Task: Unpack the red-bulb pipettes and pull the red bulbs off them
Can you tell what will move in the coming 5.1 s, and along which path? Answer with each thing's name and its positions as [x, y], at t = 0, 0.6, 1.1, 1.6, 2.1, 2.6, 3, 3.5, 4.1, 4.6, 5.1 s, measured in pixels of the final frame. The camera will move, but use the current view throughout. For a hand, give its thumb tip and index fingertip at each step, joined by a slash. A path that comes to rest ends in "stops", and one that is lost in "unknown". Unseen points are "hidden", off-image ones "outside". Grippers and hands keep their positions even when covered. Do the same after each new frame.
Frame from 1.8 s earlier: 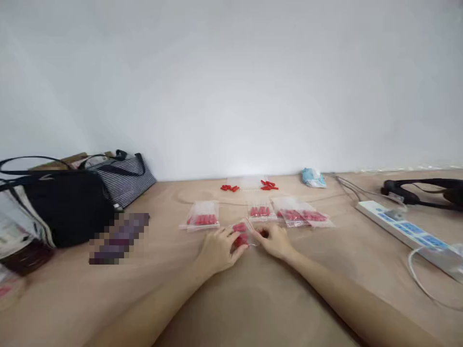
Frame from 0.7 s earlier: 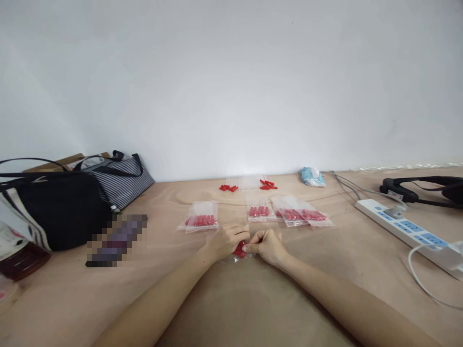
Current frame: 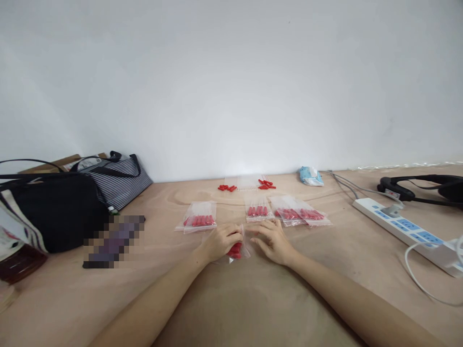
bunch of red-bulb pipettes: [235, 250] [236, 249] [236, 250] [235, 248] [236, 250] [238, 249] [238, 246] [240, 243] [246, 242] [250, 242] [251, 242]
left hand: [241, 238]/[241, 244] [240, 237]/[243, 244] [240, 237]/[241, 244] [243, 239]/[250, 238] [245, 240]/[249, 246] [238, 239]/[247, 237] [226, 255]/[234, 235] [234, 248]/[238, 234] [232, 250]/[240, 234] [234, 253]/[239, 234] [235, 255]/[241, 239]
right hand: [252, 239]/[244, 232] [252, 239]/[249, 247] [250, 241]/[249, 248] [251, 240]/[247, 238] [251, 240]/[239, 228] [251, 246]/[244, 226] [251, 243]/[250, 247] [244, 255]/[243, 236] [245, 254]/[246, 238] [249, 252]/[244, 243] [249, 257]/[249, 241]

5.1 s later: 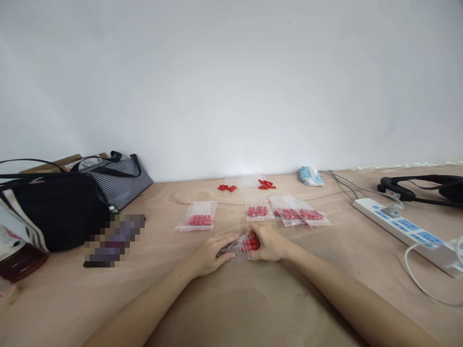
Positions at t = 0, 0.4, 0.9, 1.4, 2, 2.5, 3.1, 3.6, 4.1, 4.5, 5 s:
clear zip bag: [237, 247] [236, 251] [232, 250] [227, 251] [178, 246] [163, 261] stops
bunch of red-bulb pipettes: [251, 242] [256, 242] [267, 240] [271, 239] [236, 212] [239, 216] stops
clear zip bag: [201, 214] [201, 214] [201, 214] [201, 214] [201, 214] [202, 213] [217, 216] [217, 214] [225, 237] [226, 236] [229, 234]
bunch of red-bulb pipettes: [200, 220] [200, 220] [200, 220] [200, 220] [200, 220] [198, 219] [221, 223] [221, 221] [243, 250] [244, 244] [241, 242]
left hand: [234, 255]/[240, 238] [235, 261]/[240, 237] [229, 259]/[233, 236] [225, 280]/[231, 251] [186, 262]/[184, 253] [191, 226]/[197, 222] [216, 237]/[218, 226] [216, 229]/[221, 228] [243, 255]/[244, 261] [246, 257]/[253, 256] [244, 256]/[244, 255]
right hand: [249, 257]/[248, 241] [260, 252]/[253, 243] [268, 247]/[262, 243] [270, 244]/[264, 240] [236, 216]/[235, 215] [240, 225]/[245, 218] [260, 242]/[259, 242] [260, 243]/[260, 245] [251, 251]/[246, 253] [251, 243]/[255, 250] [253, 247]/[248, 250]

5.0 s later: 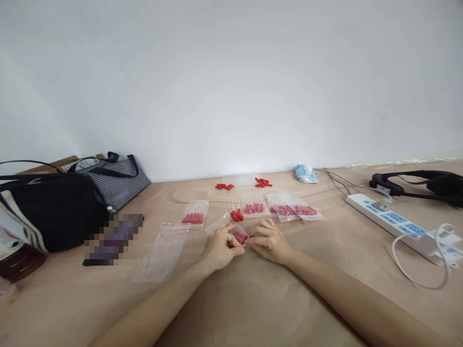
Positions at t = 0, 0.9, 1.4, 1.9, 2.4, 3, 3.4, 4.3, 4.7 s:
clear zip bag: [226, 230] [226, 230] [223, 231] [234, 246] [237, 242] [236, 244] [236, 242] [232, 241] [228, 250]
bunch of red-bulb pipettes: [237, 236] [236, 237] [237, 241] [238, 246] [242, 242] [245, 241] [251, 244] [260, 242] [274, 233]
left hand: [241, 252]/[241, 250] [243, 246]/[242, 248] [239, 247]/[247, 243] [228, 237]/[233, 233] [231, 250]/[235, 236] [231, 249]/[236, 242] [232, 251]/[236, 232] [225, 245]/[223, 239] [219, 235]/[221, 235]
right hand: [249, 242]/[245, 246] [248, 242]/[248, 247] [245, 246]/[245, 252] [256, 242]/[253, 247] [249, 256]/[245, 232] [242, 259]/[237, 240] [251, 254]/[248, 242] [260, 251]/[250, 237] [274, 242]/[267, 238]

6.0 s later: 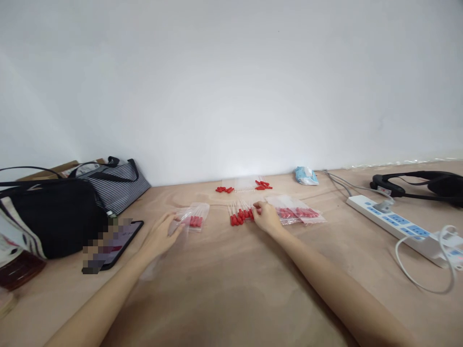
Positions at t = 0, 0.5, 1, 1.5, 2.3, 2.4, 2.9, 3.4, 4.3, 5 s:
clear zip bag: [198, 216] [207, 217] [215, 220] [214, 235] [233, 245] [233, 246] [236, 256] [236, 259] stops
bunch of red-bulb pipettes: [195, 222] [207, 222] [220, 225] [219, 238] [242, 246] [242, 247] [244, 252] stops
left hand: [184, 223]/[181, 220] [212, 208]/[205, 210] [222, 232]/[224, 218] [221, 253]/[219, 242] [243, 262]/[245, 241] [244, 263]/[246, 242] [246, 241]/[255, 241] [247, 242]/[250, 248] [250, 246]/[251, 252] [246, 244]/[246, 249]
right hand: [254, 209]/[253, 207] [260, 231]/[255, 228] [256, 235]/[252, 234] [239, 226]/[235, 223] [252, 253]/[257, 255] [254, 253]/[256, 255] [254, 248]/[259, 254] [258, 251]/[255, 252] [256, 248]/[258, 255] [257, 248]/[259, 256]

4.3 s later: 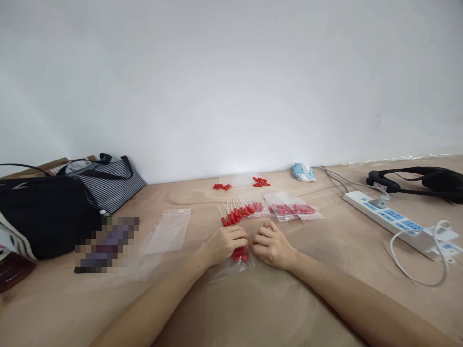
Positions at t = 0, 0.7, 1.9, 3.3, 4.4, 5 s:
bunch of red-bulb pipettes: [243, 210] [243, 210] [243, 210] [243, 210] [237, 215] [235, 216]
clear zip bag: [232, 258] [230, 259] [235, 250] [220, 255] [165, 238] [165, 238]
bunch of red-bulb pipettes: [239, 254] [240, 253] [244, 248] [273, 211] [242, 212] [240, 214]
left hand: [247, 243]/[248, 249] [242, 241]/[242, 247] [233, 251]/[236, 238] [217, 263]/[211, 250] [234, 228]/[226, 212] [234, 227]/[230, 206]
right hand: [253, 246]/[255, 252] [254, 246]/[256, 253] [246, 264]/[241, 244] [266, 212]/[266, 210] [252, 213]/[250, 210] [254, 219]/[244, 214]

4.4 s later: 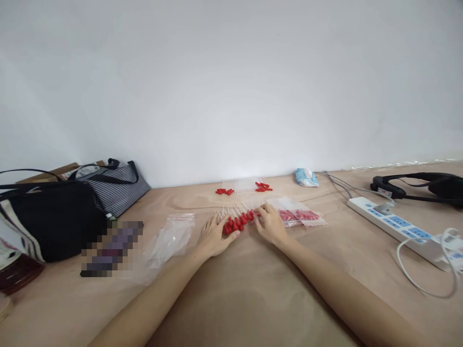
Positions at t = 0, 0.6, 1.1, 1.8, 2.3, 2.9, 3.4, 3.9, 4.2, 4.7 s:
bunch of red-bulb pipettes: [229, 223] [230, 222] [215, 224] stops
bunch of red-bulb pipettes: [240, 220] [238, 221] hidden hidden hidden [226, 223] stops
clear zip bag of red-bulb pipettes: [255, 205] [255, 205] [255, 205] [254, 209] [274, 208] [236, 263] [236, 264] stops
left hand: [237, 233]/[229, 217] [238, 232]/[233, 211] [257, 236]/[256, 211] [244, 227]/[246, 218] [249, 239]/[243, 210] [239, 270]/[247, 256] [245, 257]/[254, 241] [253, 251]/[257, 256] [254, 252]/[254, 257] [252, 251]/[251, 257]
right hand: [255, 217]/[253, 215] [257, 223]/[247, 219] [262, 222]/[256, 217] [263, 215]/[261, 215] [287, 213]/[288, 214] [263, 244]/[259, 247] [254, 256]/[257, 265] [249, 258]/[258, 265] [248, 259]/[259, 266] [251, 251]/[261, 265]

